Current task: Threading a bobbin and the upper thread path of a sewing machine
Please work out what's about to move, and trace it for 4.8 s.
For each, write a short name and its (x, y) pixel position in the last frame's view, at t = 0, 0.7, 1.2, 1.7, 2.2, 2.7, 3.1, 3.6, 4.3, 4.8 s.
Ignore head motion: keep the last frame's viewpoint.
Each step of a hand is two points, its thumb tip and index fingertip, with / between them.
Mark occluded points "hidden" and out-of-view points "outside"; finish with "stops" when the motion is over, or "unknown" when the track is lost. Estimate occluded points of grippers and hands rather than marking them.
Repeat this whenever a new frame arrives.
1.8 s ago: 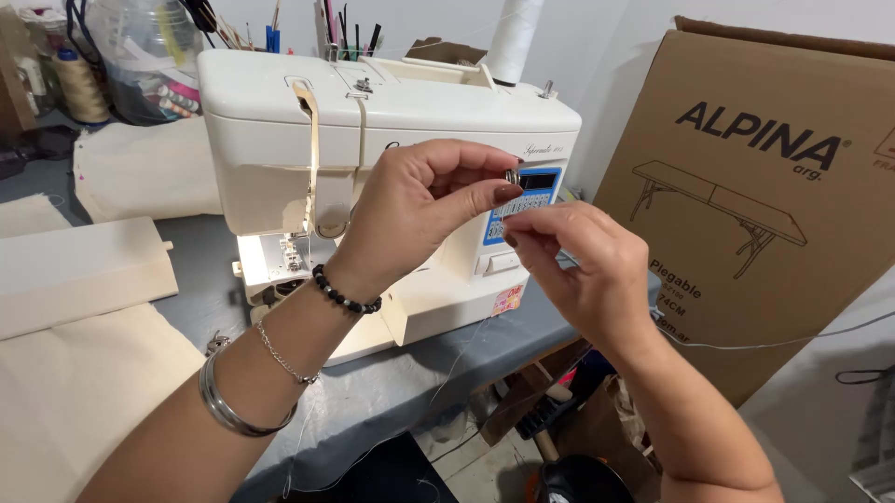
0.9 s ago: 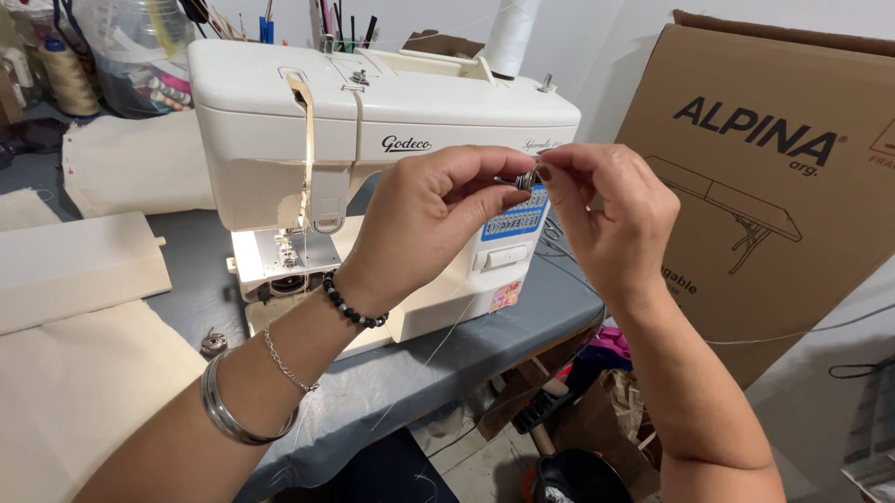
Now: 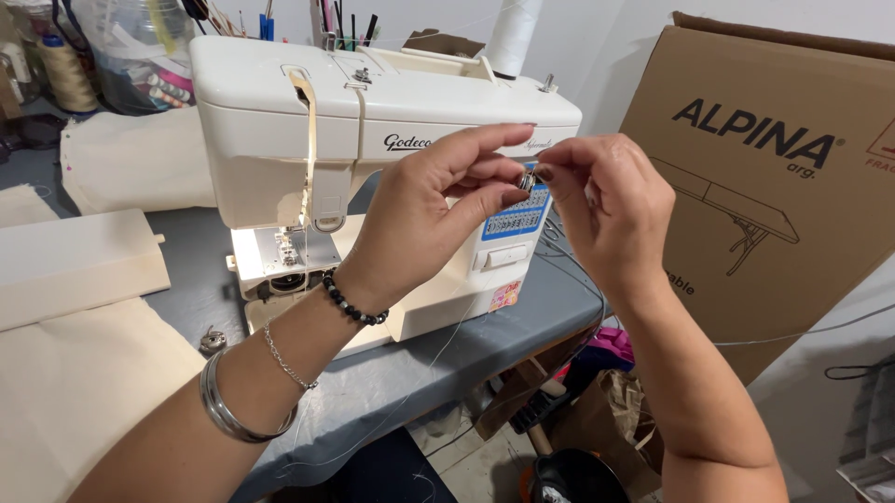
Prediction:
small metal bobbin: (527, 180) (512, 164) (524, 173) (506, 159) (523, 178) (516, 172) (518, 173) (522, 181) (518, 176) (529, 188)
white thread strand: (534, 165) (498, 195) (532, 156) (502, 192) (530, 162) (527, 176) (511, 193) (529, 169) (524, 194) (535, 179)
left hand: (512, 193)/(527, 135) (503, 172)/(512, 149) (515, 185)/(526, 162) (501, 171)/(504, 146) (517, 191)/(526, 167) (511, 187)/(517, 160) (513, 185)/(518, 161) (520, 199)/(521, 165) (508, 188)/(466, 178) (523, 202)/(473, 189)
right hand: (548, 159)/(551, 158) (501, 210)/(509, 218) (549, 151)/(551, 153) (507, 205)/(512, 208) (537, 166)/(539, 167) (537, 176)/(540, 180) (511, 199)/(516, 195) (538, 168)/(546, 172) (530, 200)/(535, 201) (538, 181)/(540, 179)

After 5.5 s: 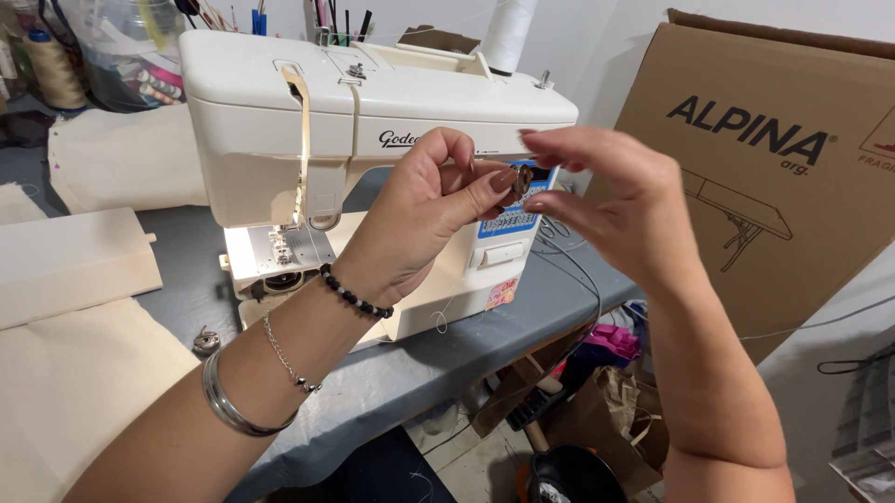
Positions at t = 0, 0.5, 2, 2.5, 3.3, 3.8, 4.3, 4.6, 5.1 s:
small metal bobbin: (520, 182) (599, 63) (569, 70) (569, 70) (569, 70) (550, 71) stops
white thread strand: (512, 193) (571, 163) (543, 120) (533, 122) (521, 104) (510, 111) (500, 103) (495, 141) (500, 140)
left hand: (502, 182)/(469, 170) (550, 230)/(547, 269) (495, 163)/(501, 199) (479, 167)/(484, 203) (463, 148)/(468, 196) (455, 165)/(461, 215) (459, 151)/(467, 209) (479, 198)/(438, 254) (501, 189)/(460, 231)
right hand: (522, 206)/(531, 139) (596, 75)/(594, 57) (634, 52)/(557, 66) (612, 67)/(568, 54) (584, 64)/(553, 46) (619, 48)/(567, 49) (572, 53)/(544, 43) (605, 75)/(567, 56) (610, 66)/(573, 46)

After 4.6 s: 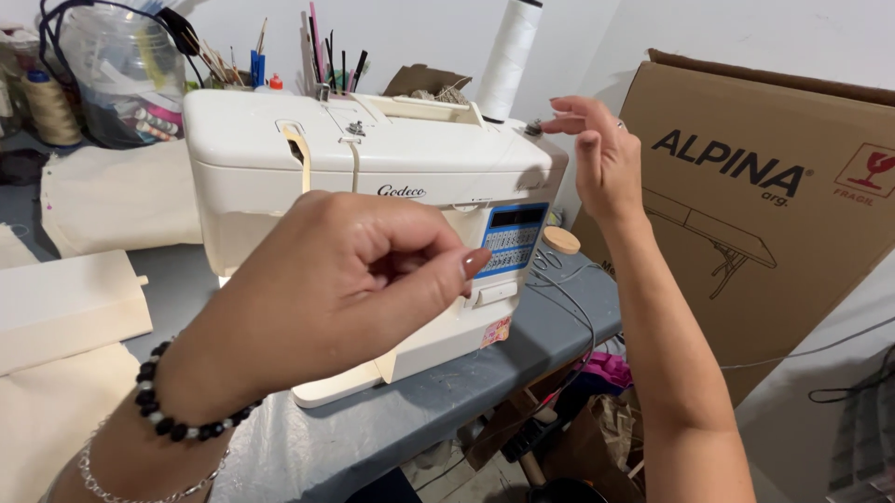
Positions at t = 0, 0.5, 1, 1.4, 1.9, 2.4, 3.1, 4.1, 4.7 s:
left hand: (474, 265)/(434, 318) (495, 254)/(455, 293) (511, 283)/(478, 267) (492, 277)/(462, 263) (490, 280)/(456, 268) (506, 305)/(468, 283) (514, 313)/(475, 283) (507, 300)/(478, 265) (494, 284)/(466, 260)
right hand: (591, 132)/(555, 108) (595, 123)/(560, 98) (583, 123)/(556, 95) (565, 118)/(541, 94) (563, 124)/(541, 100) (559, 129)/(540, 102) (567, 118)/(545, 102) (557, 129)/(536, 104) (560, 129)/(538, 105)

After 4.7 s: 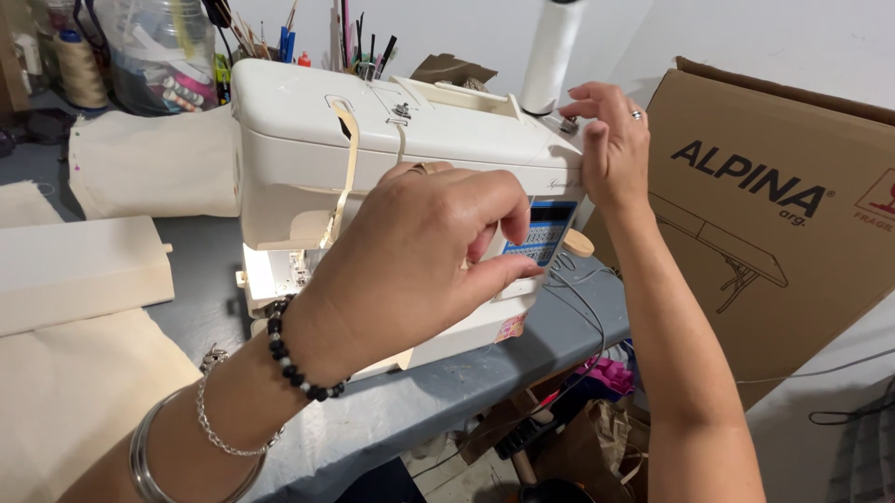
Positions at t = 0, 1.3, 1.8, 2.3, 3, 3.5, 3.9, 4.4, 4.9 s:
left hand: (530, 275)/(507, 247) (538, 280)/(512, 245) (540, 289)/(504, 261) (536, 281)/(504, 252) (543, 288)/(506, 249) (544, 286)/(518, 235) (541, 278)/(515, 236) stops
right hand: (601, 124)/(575, 99) (622, 133)/(592, 109) (622, 129)/(592, 103) (622, 133)/(592, 103) (608, 130)/(578, 98) (612, 134)/(583, 103) (626, 136)/(592, 107) (620, 137)/(591, 108) (627, 135)/(593, 106)

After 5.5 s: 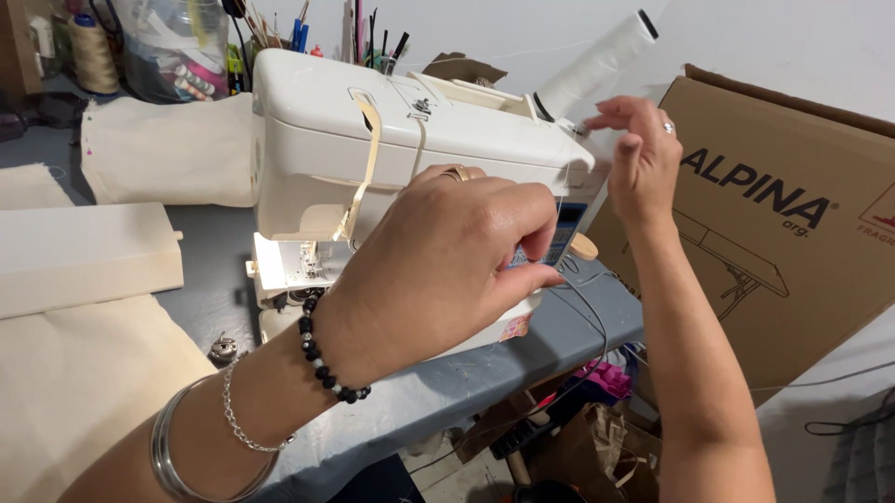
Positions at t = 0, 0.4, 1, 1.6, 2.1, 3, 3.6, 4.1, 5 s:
left hand: (561, 286)/(519, 262) (556, 292)/(519, 261) (552, 296)/(519, 264) (567, 309)/(533, 278) (567, 306)/(535, 267) (555, 279)/(533, 241) (555, 280)/(531, 245) (558, 287)/(520, 263) (562, 293)/(527, 259)

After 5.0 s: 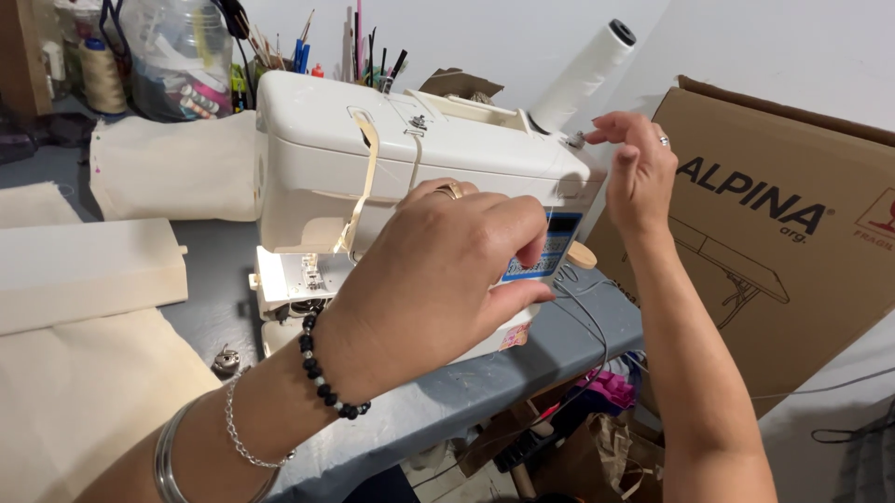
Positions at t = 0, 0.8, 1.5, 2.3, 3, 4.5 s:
left hand: (551, 300)/(515, 268) (554, 309)/(520, 275) (559, 310)/(525, 274) (558, 305)/(530, 264) (562, 310)/(538, 255) (555, 304)/(527, 265)
right hand: (633, 149)/(597, 125) (619, 133)/(587, 117) stops

